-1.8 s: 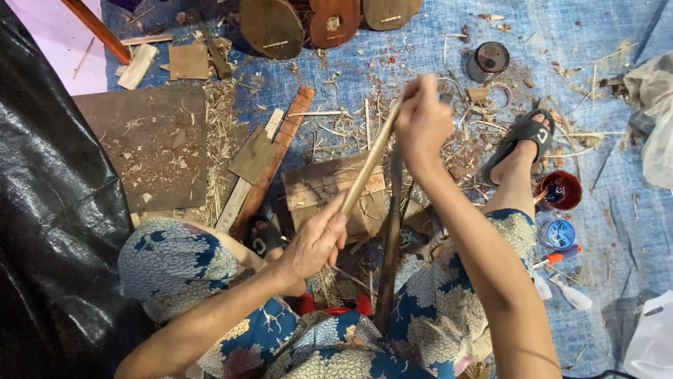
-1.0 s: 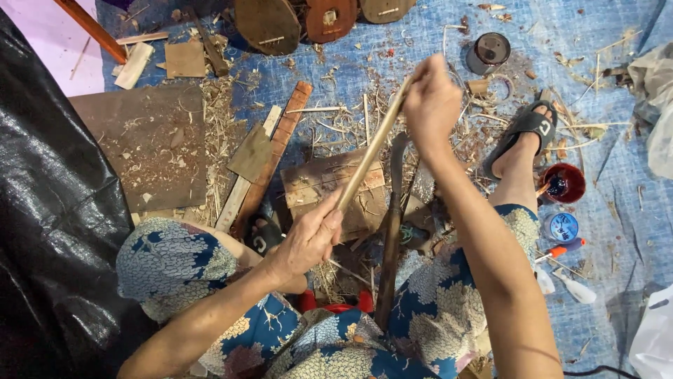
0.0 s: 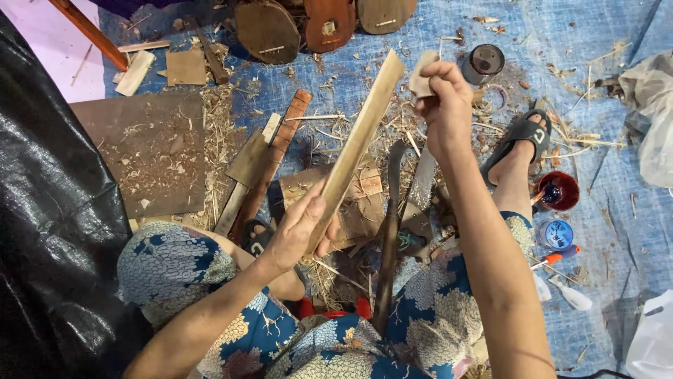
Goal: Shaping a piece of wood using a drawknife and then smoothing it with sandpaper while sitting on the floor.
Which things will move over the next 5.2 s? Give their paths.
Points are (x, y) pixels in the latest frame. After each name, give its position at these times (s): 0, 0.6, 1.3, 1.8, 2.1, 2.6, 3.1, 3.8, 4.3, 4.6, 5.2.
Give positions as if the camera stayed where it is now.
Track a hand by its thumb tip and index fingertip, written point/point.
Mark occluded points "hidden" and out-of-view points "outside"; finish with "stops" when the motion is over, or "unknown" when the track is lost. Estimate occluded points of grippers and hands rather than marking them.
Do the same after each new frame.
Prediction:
flat pale wooden strip: (350, 154) (338, 144) (344, 152) (333, 152) (334, 155) (328, 158) (331, 159) (337, 167) (341, 166) (342, 168) (331, 154)
small piece of sandpaper: (423, 74) (419, 73) (378, 99) hidden hidden hidden (351, 116) (369, 98) (382, 85) hidden hidden
left hand: (318, 198)/(339, 173) (308, 189)/(332, 171) (314, 191)/(338, 172) (304, 188)/(328, 169) (301, 188)/(325, 171) (297, 187)/(322, 173) (288, 180)/(320, 175) (300, 195)/(330, 186) (305, 198)/(332, 179) (305, 199)/(334, 182) (294, 187)/(318, 177)
right hand: (431, 82)/(428, 68) (433, 72)/(435, 80) (391, 96)/(379, 86) (355, 130)/(349, 124) (354, 135)/(341, 127) (354, 142)/(333, 128) (351, 129)/(339, 112) (372, 100)/(367, 88) (382, 100)/(379, 76) (378, 92)/(376, 77) (319, 186)/(305, 171)

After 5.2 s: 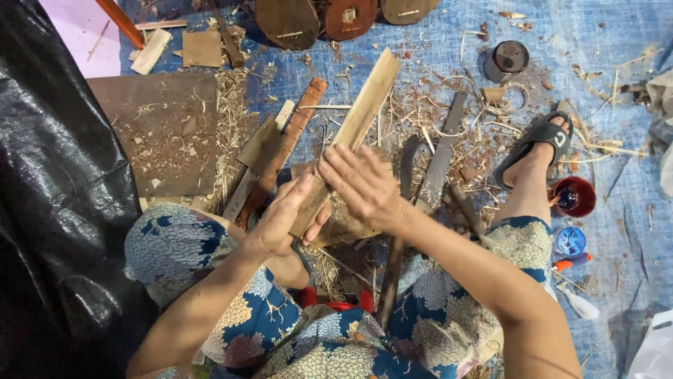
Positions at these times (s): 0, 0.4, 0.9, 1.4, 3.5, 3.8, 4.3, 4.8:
flat pale wooden strip: (345, 145) (339, 149) (348, 163) (352, 165) (352, 168) (338, 157) (330, 133) (341, 171)
small piece of sandpaper: hidden hidden hidden (400, 91) (400, 96) (394, 104) (384, 115) (356, 192)
left hand: (306, 177)/(330, 168) (307, 178)/(336, 177) (310, 185)/(342, 178) (315, 189)/(341, 178) (310, 192)/(341, 188) (305, 186)/(334, 179) (323, 182)/(331, 164) (320, 174)/(323, 135)
right hand: (331, 177)/(318, 161) (349, 146)/(332, 131) (389, 89)/(385, 76) (399, 97)/(393, 77) (391, 95)/(390, 84) (340, 147)/(340, 136) (390, 122)/(385, 124) (366, 192)/(359, 195)

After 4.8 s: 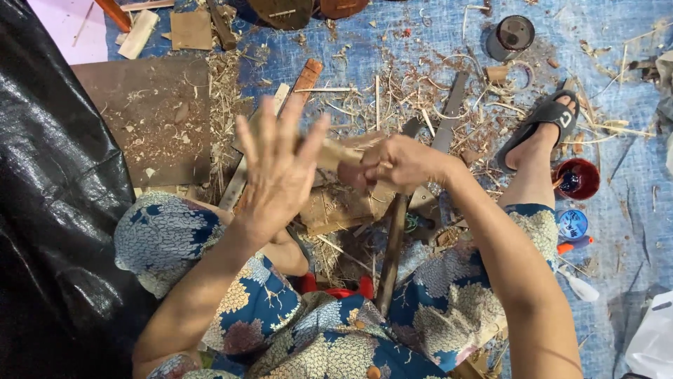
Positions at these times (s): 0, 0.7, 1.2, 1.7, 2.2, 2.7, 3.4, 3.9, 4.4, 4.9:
flat pale wooden strip: (339, 154) (346, 139) (344, 147) (335, 139) (339, 141) (344, 150) (343, 151) (360, 136) (339, 126) (345, 135)
small piece of sandpaper: (354, 175) (425, 63) (382, 78) (337, 137) (357, 107) (385, 74) (380, 79) (394, 70) (409, 61) (374, 82)
left hand: (317, 157)/(319, 115) (332, 187)/(343, 160) (329, 190)/(340, 160) (322, 184)/(328, 151) (319, 187)/(332, 155) (326, 197)/(338, 157) (325, 196)/(331, 157) (320, 192)/(333, 176) (325, 181)/(331, 160) (319, 174)/(333, 147)
right hand: (364, 175)/(358, 178) (429, 82)/(435, 76) (382, 94)/(369, 84) (353, 130)/(341, 122) (390, 90)/(367, 84) (391, 83)/(385, 70) (382, 99)/(368, 90) (438, 69)/(425, 47) (418, 78)/(404, 64) (386, 98)/(370, 86)

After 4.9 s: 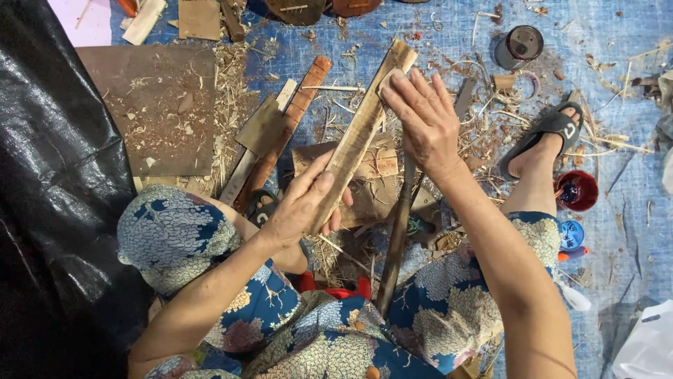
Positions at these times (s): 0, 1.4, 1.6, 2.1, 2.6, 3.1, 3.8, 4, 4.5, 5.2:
flat pale wooden strip: (357, 137) (360, 154) (353, 142) (355, 151) (359, 140) (362, 137) (355, 142) stops
small piece of sandpaper: (388, 85) (397, 82) (339, 138) (383, 88) (382, 106) (378, 105) (361, 131) (355, 140) (342, 160) (360, 143)
left hand: (330, 176)/(344, 148) (334, 186)/(343, 153) (332, 185)/(341, 157) (336, 191)/(338, 153) (334, 186)/(342, 144) stops
right hand: (399, 102)/(384, 88) (390, 91)/(385, 80) (355, 146)/(339, 132) (382, 101)/(372, 86) (389, 102)/(383, 82) (390, 114)/(372, 102) (368, 130)/(350, 126) (379, 121)/(369, 110) (360, 158)/(344, 145) (364, 139)/(349, 131)

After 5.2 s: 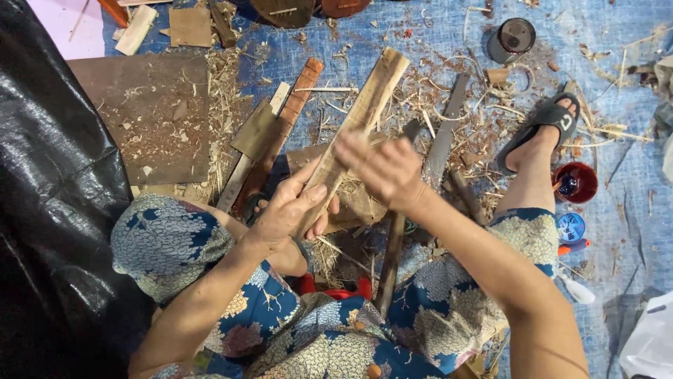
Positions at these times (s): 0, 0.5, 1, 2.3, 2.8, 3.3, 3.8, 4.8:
flat pale wooden strip: (347, 143) (346, 151) (354, 158) (348, 143) (350, 151) (349, 147) (346, 145) (353, 138)
small piece of sandpaper: (352, 143) (377, 106) hidden hidden hidden hidden hidden hidden
left hand: (322, 187)/(330, 151) (320, 195)/(336, 160) (326, 198)/(344, 165) (326, 198)/(328, 153) (329, 204)/(333, 156) (325, 202)/(328, 155) (323, 200)/(326, 154) (321, 198)/(329, 157)
right hand: (355, 139)/(341, 132) (384, 107)/(377, 97) (423, 67)/(412, 62) (348, 147)/(330, 135) (372, 100)/(364, 95) (367, 125)/(353, 113) (356, 134)/(339, 123) (336, 155)/(319, 146)

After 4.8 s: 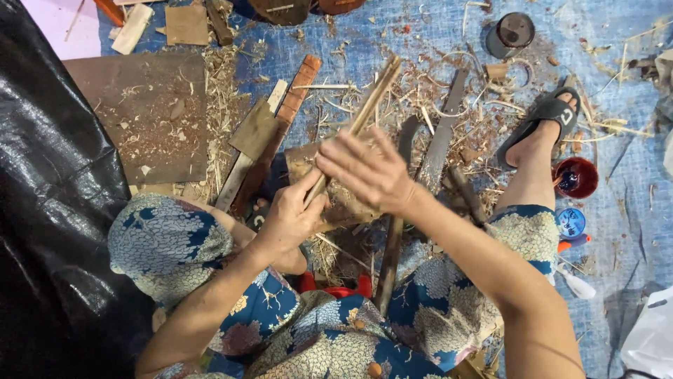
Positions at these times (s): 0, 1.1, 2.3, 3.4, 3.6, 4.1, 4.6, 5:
flat pale wooden strip: (350, 136) (345, 149) (363, 158) (346, 148) (348, 152) (343, 150) (346, 160) (346, 170)
small piece of sandpaper: hidden hidden (439, 66) (375, 94) (386, 85) (418, 59) (408, 70) (401, 72)
left hand: (319, 197)/(326, 155) (322, 200)/(327, 155) (325, 210)/(337, 167) (323, 197)/(331, 150) (324, 200)/(333, 153) (314, 197)/(334, 159) (314, 212)/(348, 171) (324, 222)/(355, 177)
right hand: (333, 154)/(316, 144) (379, 103)/(362, 89) (451, 71)/(437, 51) (392, 107)/(375, 91) (401, 91)/(384, 76) (425, 78)/(418, 58) (412, 84)/(401, 70) (406, 87)/(395, 73)

